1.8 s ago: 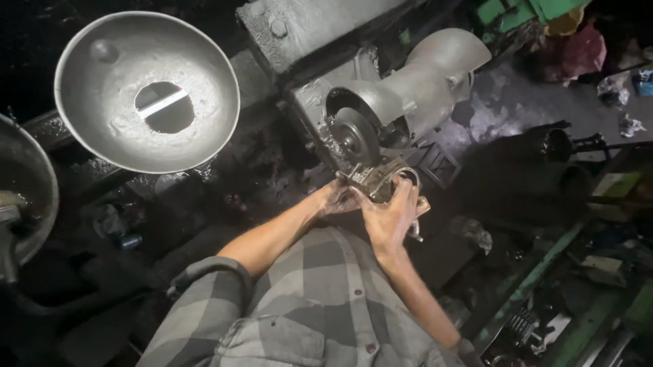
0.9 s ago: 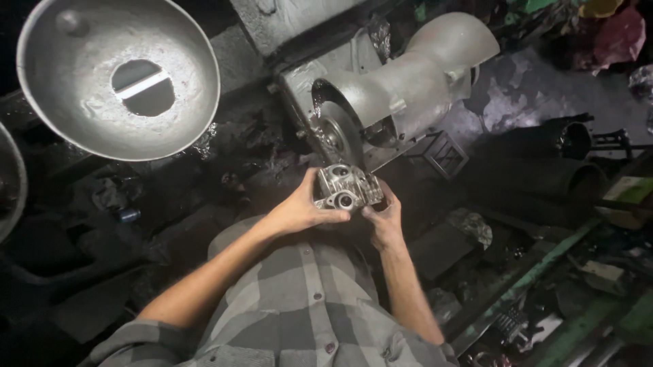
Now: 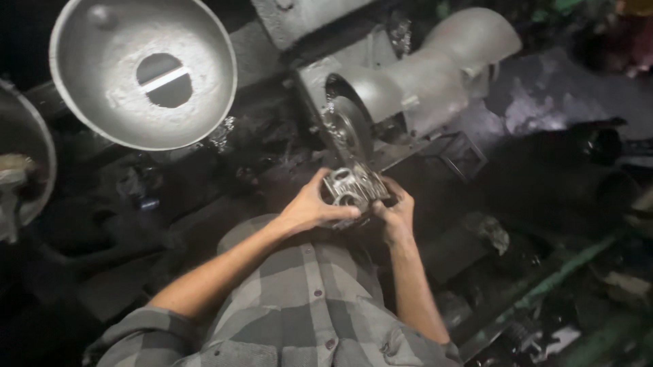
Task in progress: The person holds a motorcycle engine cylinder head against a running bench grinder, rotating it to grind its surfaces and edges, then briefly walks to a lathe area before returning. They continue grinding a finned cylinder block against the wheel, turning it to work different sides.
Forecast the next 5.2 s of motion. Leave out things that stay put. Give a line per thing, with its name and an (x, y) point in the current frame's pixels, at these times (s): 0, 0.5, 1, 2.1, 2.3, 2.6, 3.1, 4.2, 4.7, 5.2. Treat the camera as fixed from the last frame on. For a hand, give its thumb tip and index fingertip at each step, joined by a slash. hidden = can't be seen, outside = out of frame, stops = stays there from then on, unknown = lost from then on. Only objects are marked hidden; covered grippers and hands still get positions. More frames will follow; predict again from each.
finned metal cylinder head with intake pipe: (354, 191) (345, 197) (348, 194) (339, 194) (344, 195) (345, 196) (346, 198) (357, 210) (355, 200) (353, 191)
left hand: (357, 216)/(339, 173) (345, 182)/(339, 174) (342, 175)/(339, 173) (334, 178)/(332, 176) (337, 177)/(334, 177) (335, 177)/(336, 177) (333, 176)/(335, 178) (333, 239)/(345, 190) (337, 189)/(342, 177) (335, 173)/(344, 166)
right hand: (375, 207)/(376, 179) (358, 176)/(358, 170) (356, 172)/(361, 167) (347, 177)/(349, 176) (351, 176)/(352, 174) (349, 177)/(353, 174) (347, 176)/(350, 172) (364, 237)/(371, 210) (369, 202)/(367, 194) (365, 190)/(365, 179)

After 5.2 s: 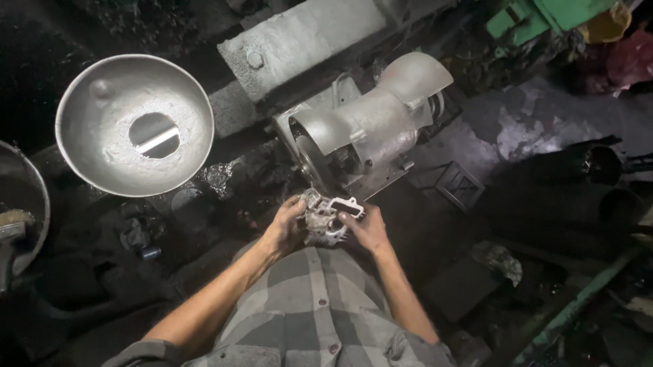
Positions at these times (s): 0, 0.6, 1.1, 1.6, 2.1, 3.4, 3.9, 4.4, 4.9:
finned metal cylinder head with intake pipe: (328, 217) (370, 252) (336, 226) (336, 216) (356, 222) (336, 220) (341, 231) (331, 222) (331, 220)
left hand: (305, 201)/(317, 195) (332, 287)/(349, 225) (293, 234)/(323, 204) (315, 209)/(333, 197) (341, 220)/(351, 198) (331, 224)/(320, 198) (332, 270)/(321, 213) (331, 229)/(308, 203) (330, 230)/(308, 198)
right hand: (340, 216)/(342, 206) (384, 270)/(396, 218) (345, 226)/(363, 215) (339, 219)/(358, 206) (360, 226)/(376, 214) (349, 219)/(354, 203) (357, 247)/(360, 212) (346, 217)/(343, 211) (343, 214)/(341, 208)

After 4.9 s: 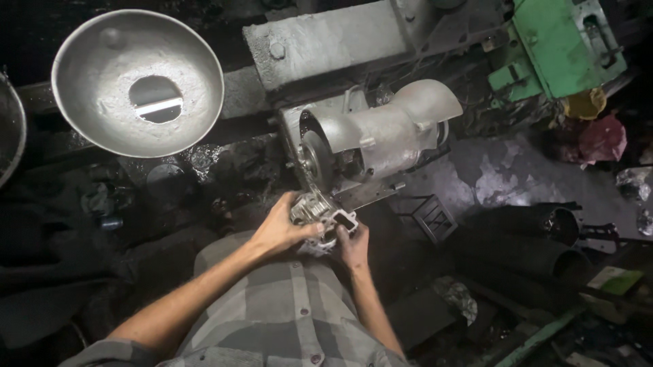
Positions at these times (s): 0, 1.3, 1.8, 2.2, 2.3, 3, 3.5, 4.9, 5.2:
finned metal cylinder head with intake pipe: (321, 220) (311, 245) (237, 241) (294, 229) (306, 228) (300, 212) (288, 201) (328, 222) (327, 237)
left hand: (322, 228)/(304, 194) (265, 223)/(307, 203) (209, 205)/(240, 204) (269, 219)/(278, 194) (282, 212)/(294, 193) (278, 174)/(308, 183) (260, 169)/(289, 173) (298, 229)/(306, 218) (304, 259)/(299, 213)
right hand: (334, 217)/(332, 211) (319, 256)/(331, 225) (262, 256)/(270, 204) (318, 239)/(313, 215) (328, 241)/(328, 215) (310, 233)/(316, 205) (307, 200)/(301, 189) (345, 239)/(349, 195) (349, 262)/(355, 210)

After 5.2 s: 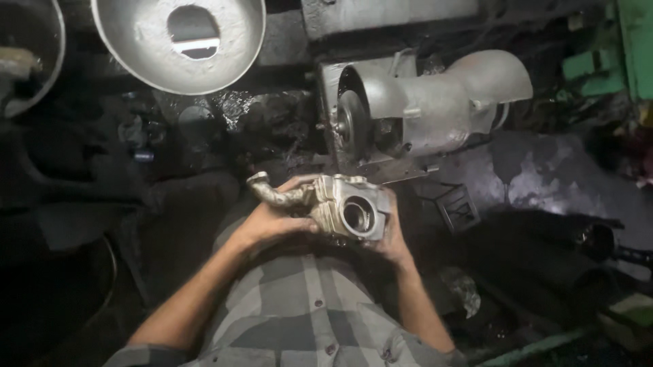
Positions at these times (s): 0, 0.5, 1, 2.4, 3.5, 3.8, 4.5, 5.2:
finned metal cylinder head with intake pipe: (345, 209) (329, 190) (333, 188) (342, 187) (305, 173) (309, 172) (343, 198) (347, 199)
left hand: (317, 227)/(321, 178) (311, 188)/(307, 160) (321, 181)/(319, 164) (330, 172)/(329, 159) (278, 177)/(281, 125) (291, 185)/(286, 148) (334, 210)/(330, 180) (325, 172)/(337, 172)
right hand: (363, 238)/(379, 186) (352, 209)/(345, 180) (357, 210)/(350, 179) (364, 199)/(377, 185) (343, 172)/(322, 169) (337, 161)/(314, 161) (364, 195)/(349, 187) (390, 193)/(373, 185)

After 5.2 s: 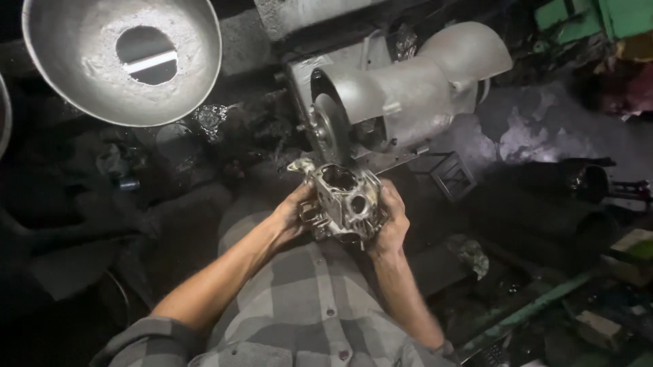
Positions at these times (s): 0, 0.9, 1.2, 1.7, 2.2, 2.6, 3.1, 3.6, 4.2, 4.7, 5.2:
finned metal cylinder head with intake pipe: (344, 202) (343, 220) (341, 205) (340, 202) (320, 190) (306, 168) (335, 184) (296, 168) (349, 200) (352, 190) (350, 191)
left hand: (316, 178)/(328, 174) (313, 216)/(339, 174) (312, 200)/(324, 177) (320, 181)/(330, 171) (298, 166)/(314, 168) (283, 150)/(298, 152) (318, 168)/(316, 157) (274, 166)/(258, 146) (305, 184)/(308, 164) (282, 170)/(294, 140) (279, 160)/(294, 137)
right hand: (387, 191)/(368, 184) (392, 234)/(378, 214) (374, 205)/(367, 191) (369, 198)/(367, 195) (355, 184)/(348, 169) (342, 164)/(326, 152) (376, 180)/(359, 168) (309, 178)/(318, 153) (372, 196)/(361, 184) (379, 181)/(365, 170) (374, 182)/(362, 172)

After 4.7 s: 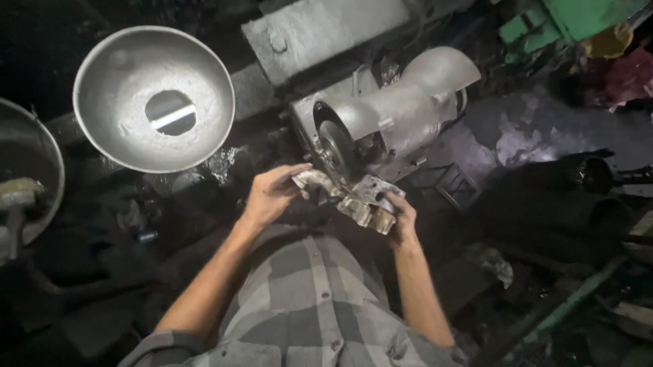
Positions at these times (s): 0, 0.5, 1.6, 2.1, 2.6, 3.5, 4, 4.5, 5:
finned metal cylinder head with intake pipe: (367, 204) (365, 205) (359, 211) (368, 209) (374, 202) (375, 200) (371, 198) (380, 220) (367, 210)
left hand: (302, 193)/(309, 165) (298, 185)/(310, 161) (277, 208)/(300, 189) (297, 181)/(319, 164) (299, 171)/(319, 156) (313, 182)/(317, 157) (310, 176)/(314, 152) (323, 226)/(338, 202) (312, 173)/(311, 178)
right hand: (390, 193)/(375, 186) (385, 195)/(373, 188) (380, 225)/(379, 183) (387, 229)/(393, 191) (387, 224)/(404, 187) (401, 183)/(376, 178) (397, 184)/(378, 176) (417, 212)/(390, 202) (397, 208)/(394, 183)

